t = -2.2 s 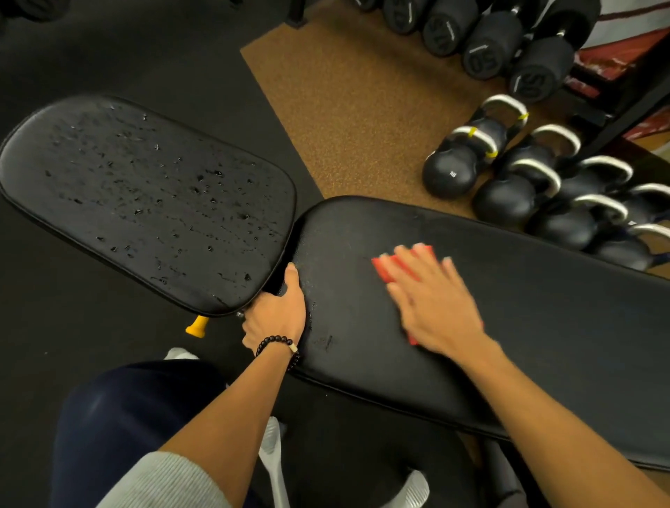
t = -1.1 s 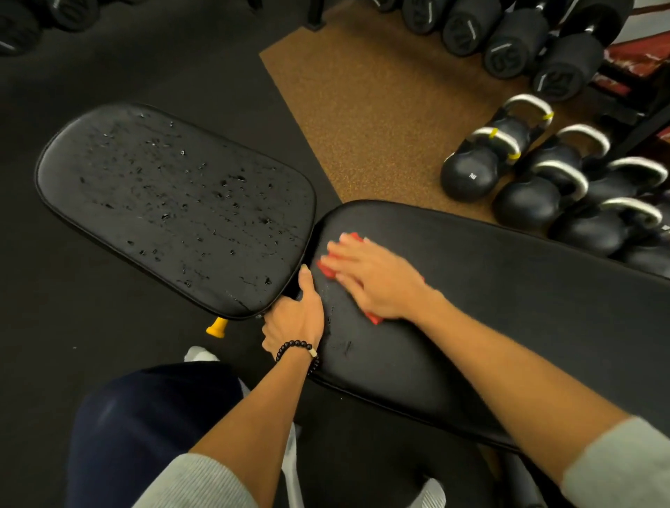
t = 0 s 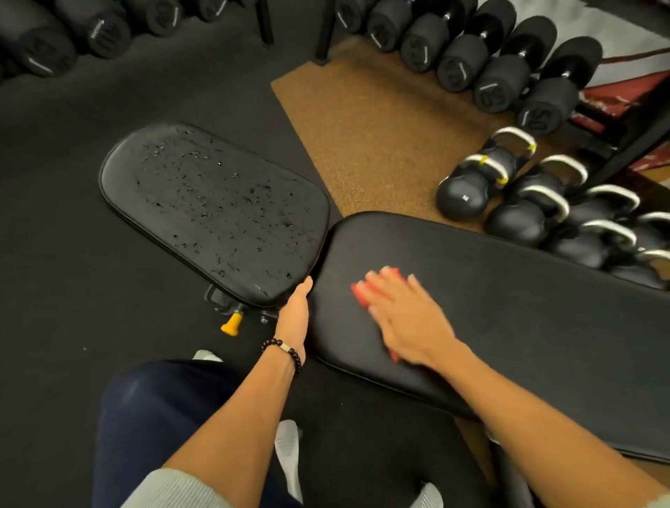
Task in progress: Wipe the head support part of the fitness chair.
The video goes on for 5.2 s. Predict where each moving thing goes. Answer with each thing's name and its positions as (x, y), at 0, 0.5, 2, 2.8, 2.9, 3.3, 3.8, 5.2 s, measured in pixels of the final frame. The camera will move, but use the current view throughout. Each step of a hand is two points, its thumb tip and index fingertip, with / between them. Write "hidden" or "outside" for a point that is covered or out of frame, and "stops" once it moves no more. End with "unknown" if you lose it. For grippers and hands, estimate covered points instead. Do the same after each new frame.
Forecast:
red cleaning cloth: (388, 308) (411, 309) (360, 295) (357, 347) (401, 320) (361, 336) (421, 331) (342, 280)
left hand: (318, 277)/(323, 286) (315, 282)/(329, 295) (320, 259)/(322, 294) (311, 276)/(337, 308) (312, 280)/(333, 307) (337, 281)/(303, 296) (360, 286)/(330, 289) (338, 271)/(334, 281)
right hand: (382, 313)/(367, 288) (401, 314)/(395, 291) (324, 293)/(332, 259) (349, 349)/(333, 322) (393, 317)/(383, 291) (348, 336)/(347, 297) (396, 326)/(403, 290) (333, 293)/(325, 266)

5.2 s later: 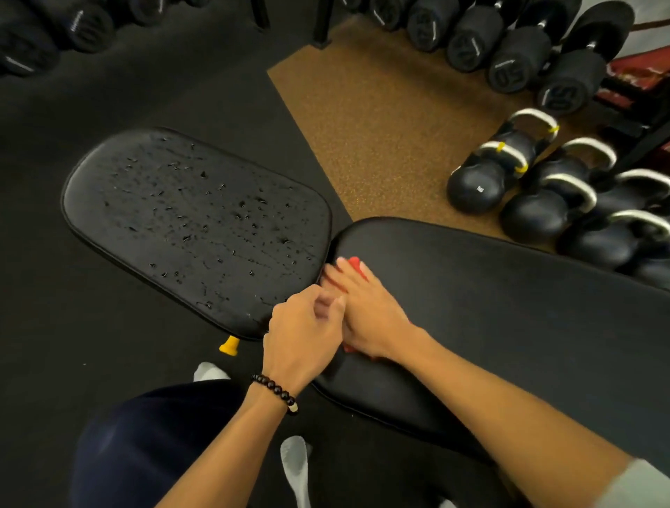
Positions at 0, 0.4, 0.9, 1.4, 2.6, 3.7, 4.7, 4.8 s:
red cleaning cloth: (348, 299) (372, 252) (372, 267) (374, 308) (378, 345) (428, 261) (476, 265) (419, 263)
left hand: (343, 296)/(338, 307) (324, 324)/(314, 334) (318, 340)/(306, 347) (300, 330)/(301, 367) (352, 306)/(346, 345) (363, 290)/(346, 303) (373, 281)/(364, 293) (387, 278)/(377, 290)
right hand: (337, 314)/(328, 283) (356, 254)/(358, 228) (355, 260)/(361, 229) (359, 319)/(357, 272) (361, 355)/(360, 302) (409, 259)/(414, 235) (456, 262)/(470, 242) (395, 265)/(407, 236)

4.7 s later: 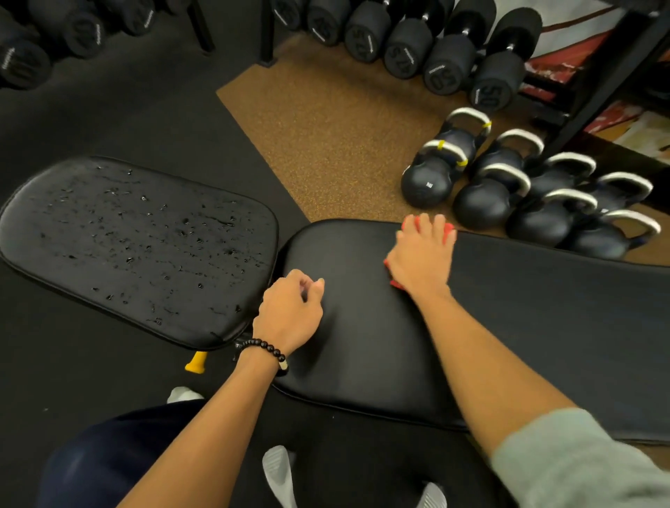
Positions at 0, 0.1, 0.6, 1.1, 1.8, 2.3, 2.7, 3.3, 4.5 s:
red cleaning cloth: (418, 253) (366, 258) (501, 279) (521, 324) (494, 370) (375, 376) (289, 323) (297, 373) (444, 382)
left hand: (320, 278)/(313, 291) (333, 274)/(326, 286) (342, 280)/(335, 295) (347, 299)/(336, 302) (324, 346)/(321, 348) (255, 366)/(261, 365) (239, 341)/(253, 345) (262, 356)/(263, 351) (432, 357)/(387, 325)
right hand: (399, 253)/(410, 233) (344, 262)/(353, 234) (471, 289)/(494, 254) (499, 332)/(503, 285) (466, 379)/(477, 328) (374, 383)/(362, 363) (287, 335)/(273, 322) (297, 402)/(264, 361) (461, 371)/(448, 371)

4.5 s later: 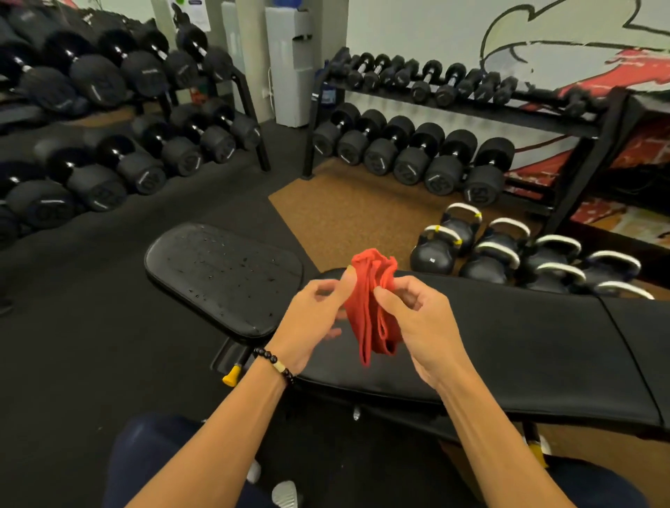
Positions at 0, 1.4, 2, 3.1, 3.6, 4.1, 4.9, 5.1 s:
red cleaning cloth: (373, 301) (280, 310) (242, 290) (220, 306) (244, 309) (206, 301) (169, 267) (193, 245)
left hand: (357, 272)/(352, 287) (265, 299)/(252, 300) (220, 269)/(215, 264) (156, 238)/(159, 235) (162, 229)/(162, 236) (126, 221)/(162, 244) (112, 232)/(125, 243) (120, 229)/(133, 240)
right hand: (378, 290)/(371, 289) (296, 313)/(302, 317) (263, 291)/(265, 302) (204, 304)/(198, 281) (232, 300)/(223, 281) (191, 308)/(162, 289) (146, 256)/(144, 255) (181, 223)/(181, 232)

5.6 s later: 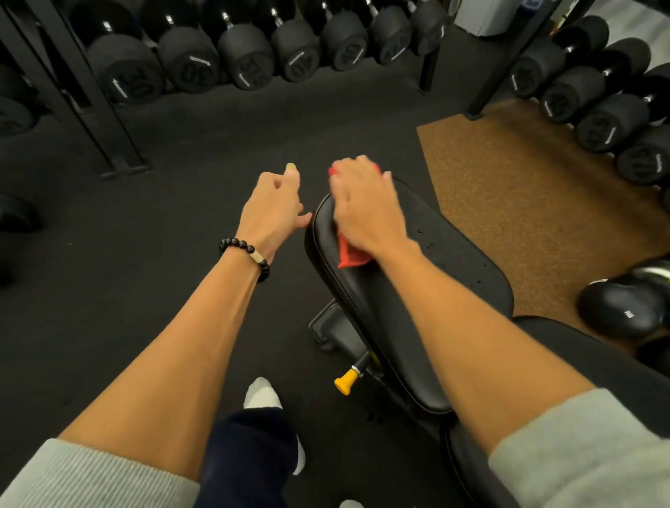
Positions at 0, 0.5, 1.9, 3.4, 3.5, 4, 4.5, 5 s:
red cleaning cloth: (356, 218) (340, 251) (413, 236) (435, 306) (462, 286) (478, 332) (481, 337) (482, 341)
left hand: (291, 162)/(296, 185) (286, 161)/(301, 189) (370, 188)/(358, 167) (388, 203)/(361, 169) stops
right hand: (344, 182)/(337, 186) (320, 224)/(316, 194) (419, 200)/(426, 186) (434, 274)/(443, 246) (471, 249)/(477, 234) (489, 295)/(499, 273) (489, 300)/(501, 279) (495, 301)/(503, 279)

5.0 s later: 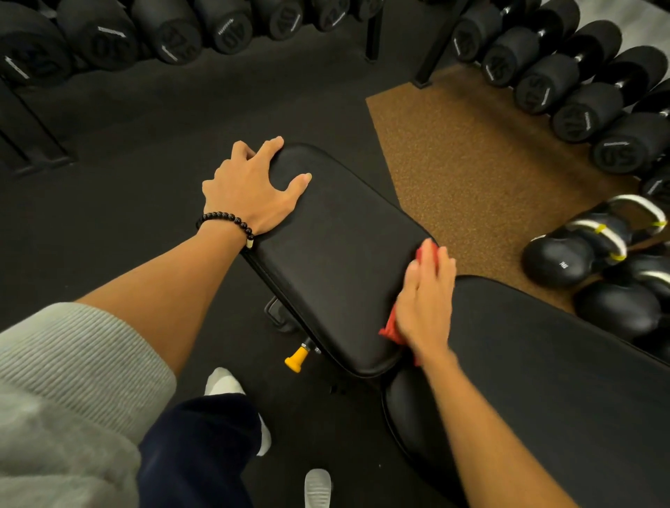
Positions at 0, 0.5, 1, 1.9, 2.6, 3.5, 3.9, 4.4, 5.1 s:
red cleaning cloth: (414, 304) (385, 305) (383, 295) (283, 244) (334, 305) (270, 234) (356, 354) (339, 336) (383, 242)
left hand: (308, 173)/(278, 138) (298, 158)/(277, 138) (284, 144)/(273, 142) (224, 99)/(247, 130) (203, 99)/(246, 141) (212, 95)/(236, 142) (223, 102)/(240, 145) (222, 101)/(240, 143) (255, 125)/(273, 155)
right hand: (422, 264)/(431, 243) (370, 272)/(382, 240) (352, 268)/(347, 234) (241, 218)/(237, 178) (294, 286)/(278, 252) (219, 230)/(205, 192) (335, 368)/(304, 324) (313, 349)/(279, 297) (380, 192)/(373, 196)

